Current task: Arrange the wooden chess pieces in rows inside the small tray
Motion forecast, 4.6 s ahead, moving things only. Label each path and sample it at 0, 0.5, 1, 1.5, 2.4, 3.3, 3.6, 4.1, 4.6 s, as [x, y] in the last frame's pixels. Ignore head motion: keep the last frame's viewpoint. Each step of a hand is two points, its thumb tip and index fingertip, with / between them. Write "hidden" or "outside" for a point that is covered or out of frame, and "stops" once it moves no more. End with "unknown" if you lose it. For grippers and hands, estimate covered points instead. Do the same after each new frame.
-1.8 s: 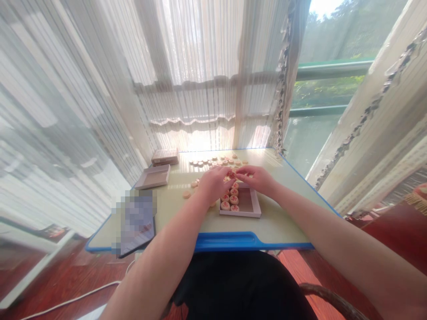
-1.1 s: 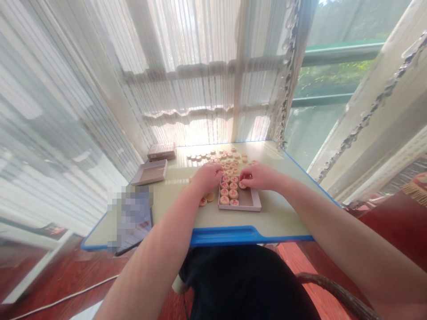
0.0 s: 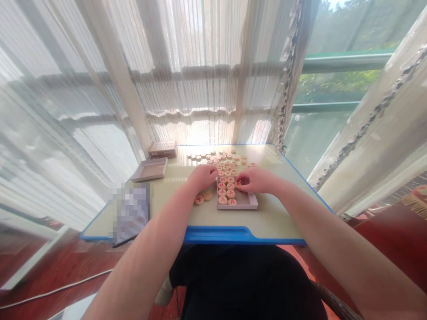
round wooden chess piece with red character: [239, 183] [240, 192] [234, 198] hidden hidden hidden hidden hidden hidden
right hand: [239, 187]/[238, 185] [241, 197]/[240, 192] [236, 204]/[235, 198] [235, 204]/[234, 198] [246, 198]/[241, 205] [244, 191]/[239, 197] [244, 189]/[236, 191] [243, 183]/[239, 186] [241, 184]/[234, 184]

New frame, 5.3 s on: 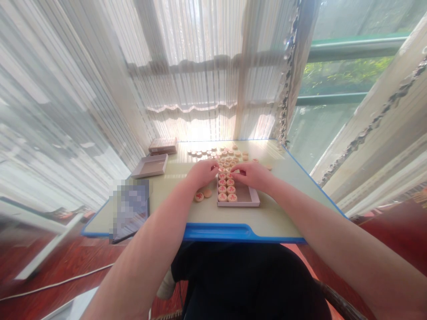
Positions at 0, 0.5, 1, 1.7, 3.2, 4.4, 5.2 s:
right hand: [233, 175]/[231, 173] [234, 175]/[231, 175] [234, 174]/[232, 173] [236, 172]/[234, 172] [239, 172]/[236, 172] [252, 163]/[250, 160] [245, 162]/[246, 161]

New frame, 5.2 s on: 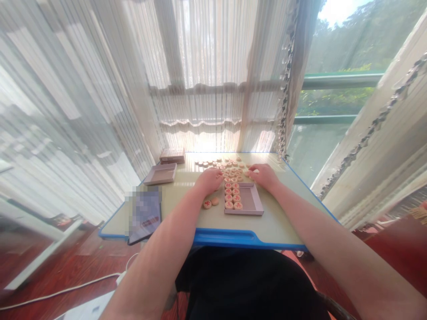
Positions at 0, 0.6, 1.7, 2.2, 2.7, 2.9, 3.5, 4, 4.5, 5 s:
left hand: [223, 176]/[223, 176] [223, 177]/[223, 178] [224, 177]/[221, 177] [220, 165]/[224, 165] [221, 169]/[223, 170] [218, 173]/[222, 172] [201, 177]/[207, 172] [210, 177]/[210, 178] [216, 175]/[213, 178] [216, 177]/[213, 177]
right hand: [249, 173]/[249, 172] [248, 177]/[247, 172] [247, 177]/[247, 174] [248, 173]/[248, 176] [254, 169]/[251, 167] [250, 170]/[247, 168] [250, 168]/[248, 166] [249, 170]/[248, 172] [248, 180]/[244, 181] [245, 184]/[240, 186]

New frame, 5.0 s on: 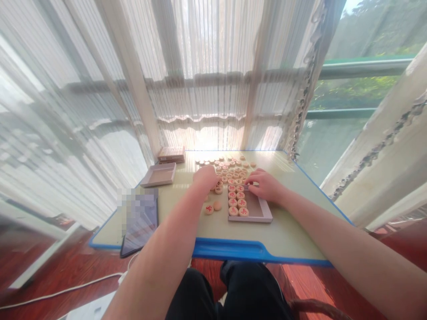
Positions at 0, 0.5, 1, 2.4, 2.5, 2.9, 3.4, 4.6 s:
round wooden chess piece with dark character: hidden [228, 169] [244, 176] [251, 192] [251, 194] [251, 192] [254, 191] [254, 192]
left hand: [219, 179]/[215, 178] [230, 172]/[231, 170] [244, 180]/[245, 176] [234, 174]/[227, 182] [234, 174]/[227, 182] [235, 175]/[226, 182] [235, 175]/[227, 182] [230, 171]/[232, 169]
right hand: [250, 186]/[245, 188] [249, 186]/[243, 187] [244, 181]/[241, 176] [252, 197]/[251, 196] [252, 197]/[252, 196] [253, 197]/[249, 195] [255, 195]/[252, 194] [257, 169]/[257, 171]

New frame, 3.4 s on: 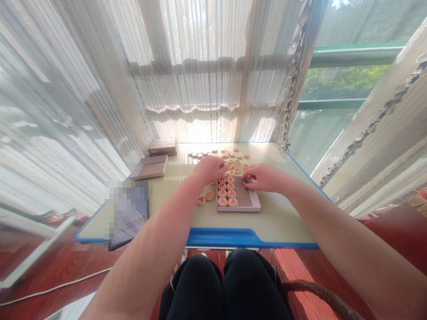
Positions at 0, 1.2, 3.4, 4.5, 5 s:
left hand: [227, 167]/[219, 174] [222, 163]/[225, 161] unknown
right hand: [248, 185]/[244, 185] [250, 161]/[250, 162] [250, 161]/[251, 161] [250, 159]/[254, 167] [250, 159]/[253, 167]

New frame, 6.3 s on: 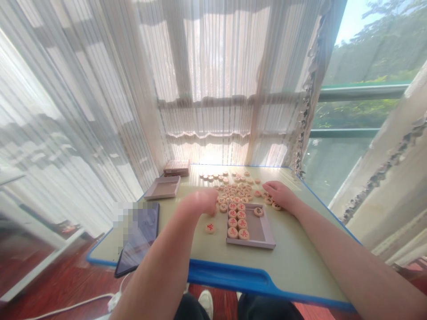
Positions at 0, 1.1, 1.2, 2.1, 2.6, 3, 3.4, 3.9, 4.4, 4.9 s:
left hand: [213, 215]/[212, 212] [230, 182]/[228, 183] [230, 183]/[230, 186] [220, 183]/[227, 180] [223, 184]/[227, 182] [222, 183]/[225, 183] [225, 185]/[228, 187] stops
right hand: [264, 184]/[263, 190] [256, 181]/[254, 177] [255, 178]/[252, 177] [256, 178]/[254, 181] [256, 185]/[255, 183] [262, 178]/[260, 181] [240, 179]/[234, 176] [253, 182]/[253, 184] [254, 183]/[254, 181] [257, 176]/[255, 174]

